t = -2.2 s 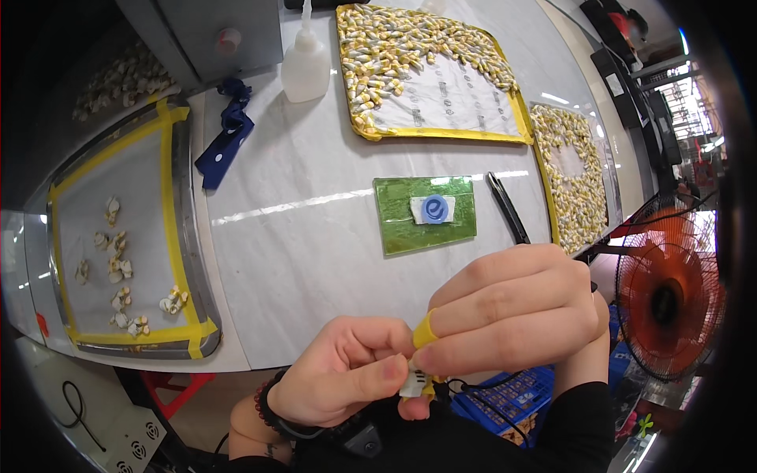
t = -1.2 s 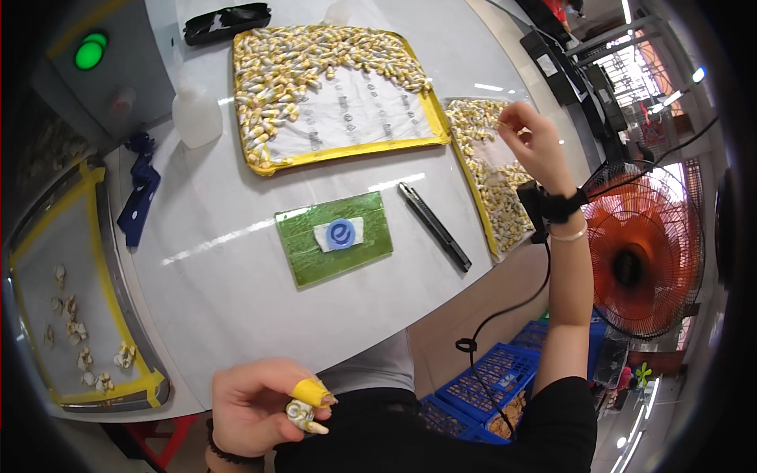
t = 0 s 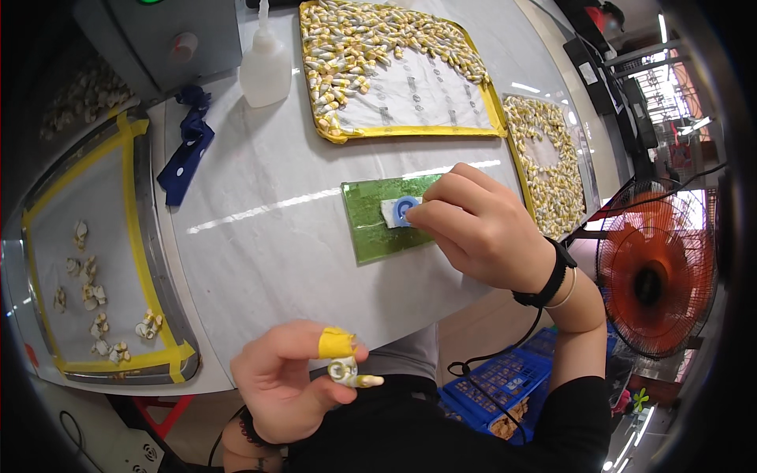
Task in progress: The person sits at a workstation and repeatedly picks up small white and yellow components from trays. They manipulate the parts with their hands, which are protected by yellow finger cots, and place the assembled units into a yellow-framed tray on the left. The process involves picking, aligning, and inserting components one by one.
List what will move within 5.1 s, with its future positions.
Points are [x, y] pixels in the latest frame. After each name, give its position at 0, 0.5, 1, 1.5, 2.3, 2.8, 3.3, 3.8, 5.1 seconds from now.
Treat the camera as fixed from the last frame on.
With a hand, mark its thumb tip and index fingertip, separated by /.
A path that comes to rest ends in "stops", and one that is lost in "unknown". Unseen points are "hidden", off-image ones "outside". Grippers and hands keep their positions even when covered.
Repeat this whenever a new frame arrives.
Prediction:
white and yellow figurine body: [343, 371] [384, 381] [399, 384] [388, 371] [210, 354] [122, 323] stops
white and yellow figurine body: hidden hidden hidden hidden hidden [71, 131] [346, 456] [345, 401] [331, 378]
small white and yellow limb piece: [424, 272] [405, 362] [412, 369] [401, 380] hidden hidden hidden hidden hidden
small white and yellow limb piece: hidden hidden hidden hidden hidden hidden hidden [411, 84] [413, 101]
left hand: [357, 398]/[331, 338] [399, 390]/[374, 363] [412, 394]/[387, 368] [388, 387]/[390, 346] [114, 324]/[102, 287] [77, 140]/[67, 125] outside/[363, 440] [328, 432]/[361, 374] [318, 405]/[339, 353]
right hand: [439, 224]/[429, 218] [415, 357]/[422, 351] [416, 362]/[428, 358] [422, 396]/[422, 366] [478, 328]/[483, 276] [460, 115]/[462, 99] [399, 62]/[406, 57] [422, 89]/[423, 82] [453, 218]/[450, 205]

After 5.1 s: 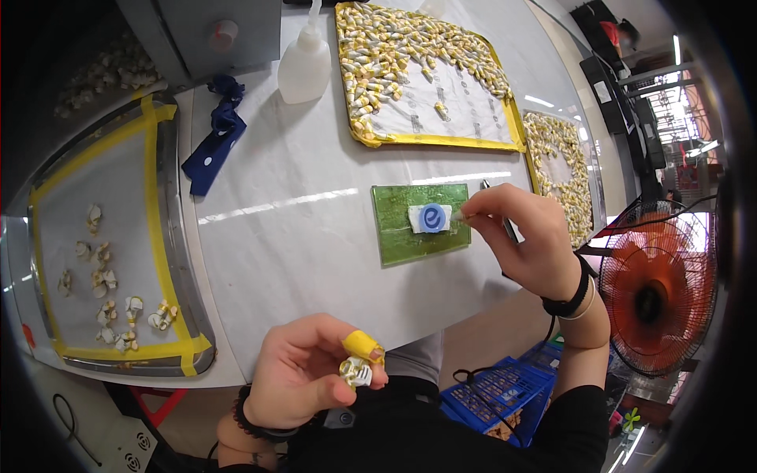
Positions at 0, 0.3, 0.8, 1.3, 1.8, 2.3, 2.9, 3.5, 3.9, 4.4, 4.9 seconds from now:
white and yellow figurine body: [355, 372] [358, 357] [397, 358] [407, 366] [341, 379] [360, 376] [348, 367] [388, 384] [395, 385] stops
small white and yellow limb piece: [458, 216] [446, 256] [410, 352] hidden hidden hidden hidden hidden hidden hidden hidden
small white and yellow limb piece: hidden hidden hidden hidden hidden hidden hidden [414, 370] [412, 375] [415, 376] [413, 401]
left hand: [344, 398]/[361, 349] [323, 368]/[374, 342] [370, 335]/[399, 356] [377, 344]/[414, 360] [347, 391]/[365, 361] [369, 394]/[372, 355] [353, 400]/[354, 340] [413, 398]/[387, 375] [416, 400]/[393, 376] [420, 400]/[395, 371] [399, 399]/[393, 357]
right hand: [474, 225]/[473, 212] [464, 234]/[454, 220] [439, 336]/[431, 339] [429, 365]/[427, 334] [571, 150]/[571, 142] [539, 184]/[532, 179] [455, 231]/[444, 223] [429, 360]/[432, 357] [415, 370]/[429, 368] [427, 371]/[434, 365] [435, 387]/[431, 375]

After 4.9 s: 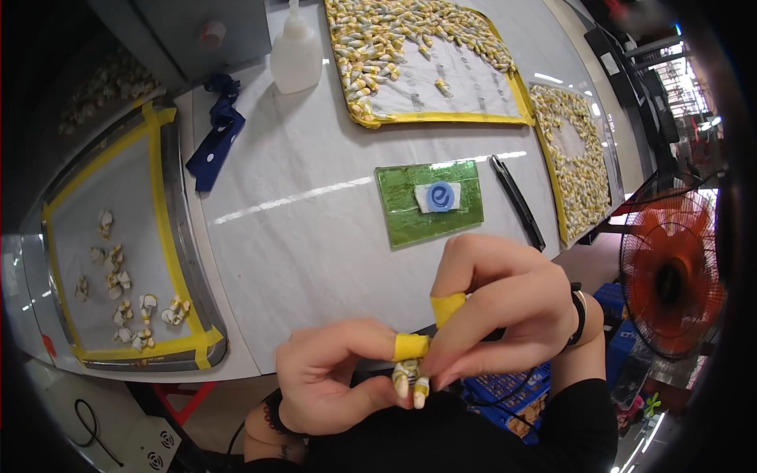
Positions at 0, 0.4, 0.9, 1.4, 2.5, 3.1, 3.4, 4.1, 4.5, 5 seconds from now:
white and yellow figurine body: [408, 376] [421, 390] [182, 265] stops
white and yellow figurine body: hidden hidden hidden hidden [388, 382] [374, 349] [387, 322] [452, 347] [439, 347] [416, 356]
left hand: [407, 388]/[401, 344] [406, 400]/[401, 379] [93, 124]/[83, 107] [86, 102]/[86, 102] [362, 399]/[413, 358] [355, 374]/[378, 325] [365, 337]/[392, 306] [427, 328]/[469, 336] [424, 348]/[450, 330] [411, 368]/[427, 339]
right hand: [444, 376]/[438, 362] [435, 399]/[426, 383] [540, 254]/[547, 228] [472, 103]/[460, 76] [450, 90]/[439, 90] [471, 199]/[464, 190] [457, 205]/[457, 199] [489, 306]/[474, 316] [497, 308]/[502, 277] [543, 122]/[549, 119]

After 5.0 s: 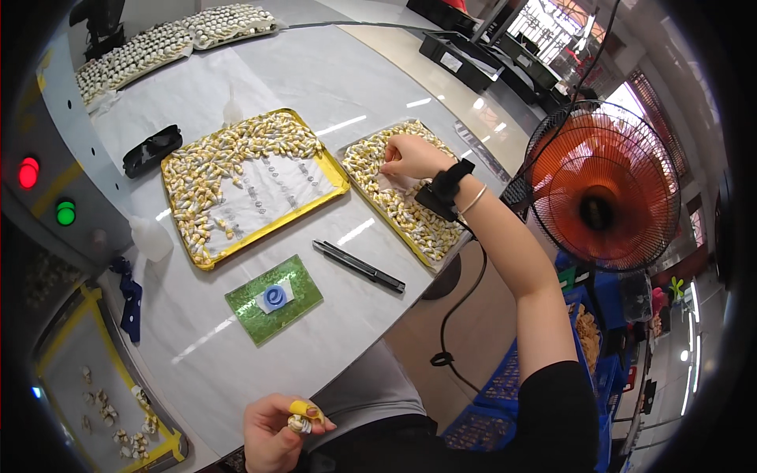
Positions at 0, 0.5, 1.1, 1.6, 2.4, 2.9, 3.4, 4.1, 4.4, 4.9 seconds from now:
white and yellow figurine body: [299, 423] [290, 431] [268, 426] [278, 424] [277, 416] [291, 421] hidden hidden hidden hidden
white and yellow figurine body: hidden hidden hidden hidden hidden hidden hidden hidden outside [287, 445]
left hand: [293, 432]/[309, 409] [284, 441]/[299, 417] [282, 438]/[263, 413] [304, 428]/[263, 413] [311, 416]/[264, 397] [295, 432]/[298, 414] [121, 436]/[105, 417] [57, 300]/[50, 285] outside [290, 457]/[296, 433]
right hand: [387, 169]/[395, 162] [357, 231]/[341, 225] [304, 300]/[290, 300] [291, 401]/[275, 394] [299, 410]/[285, 406] [305, 425]/[292, 415] [350, 385]/[331, 375] [314, 246]/[310, 236] [243, 224]/[237, 219] [244, 245]/[228, 247]

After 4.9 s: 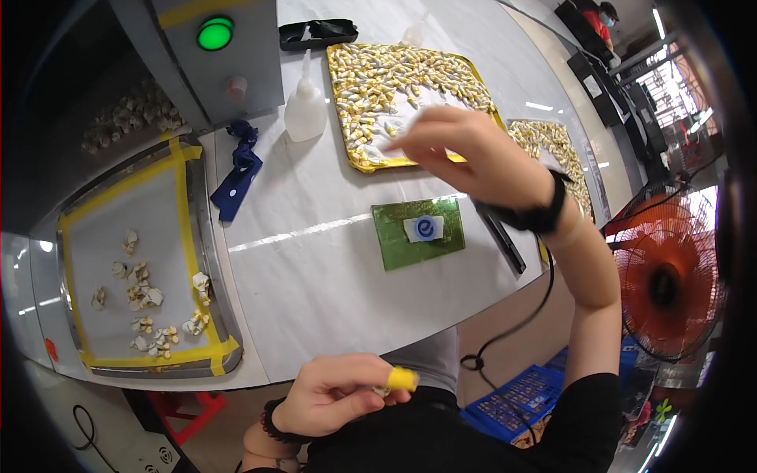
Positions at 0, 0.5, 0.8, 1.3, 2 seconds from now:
white and yellow figurine body: [382, 389] [370, 357] [370, 349] [404, 351] hidden
left hand: [380, 403]/[400, 377] [358, 367]/[381, 342] [349, 357]/[388, 331] [381, 335]/[412, 349] [390, 351]/[402, 346]
right hand: [424, 163]/[407, 158] [460, 238]/[456, 231] [442, 240]/[441, 234] [441, 334]/[428, 313] [458, 352]/[450, 337]

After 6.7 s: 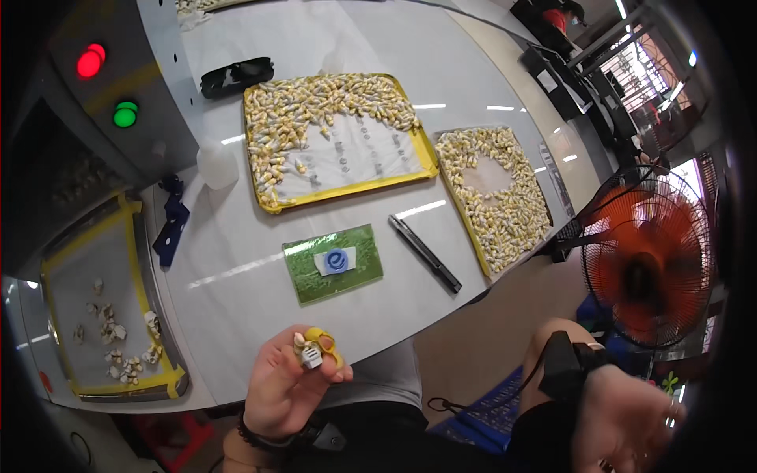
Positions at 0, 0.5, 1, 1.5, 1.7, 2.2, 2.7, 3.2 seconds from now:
white and yellow figurine body: [310, 354] [305, 370] [297, 396] [309, 390] [292, 388] [313, 387] [330, 389] [334, 377]
small white and yellow limb piece: hidden hidden [501, 196] [461, 246] [435, 275] [330, 372] [337, 378] [346, 374]
left hand: [280, 351]/[327, 337] [265, 371]/[316, 349] [283, 403]/[306, 382] [319, 402]/[308, 375] [301, 406]/[289, 368] [328, 397]/[301, 372] [344, 403]/[327, 382] [356, 387]/[320, 356]

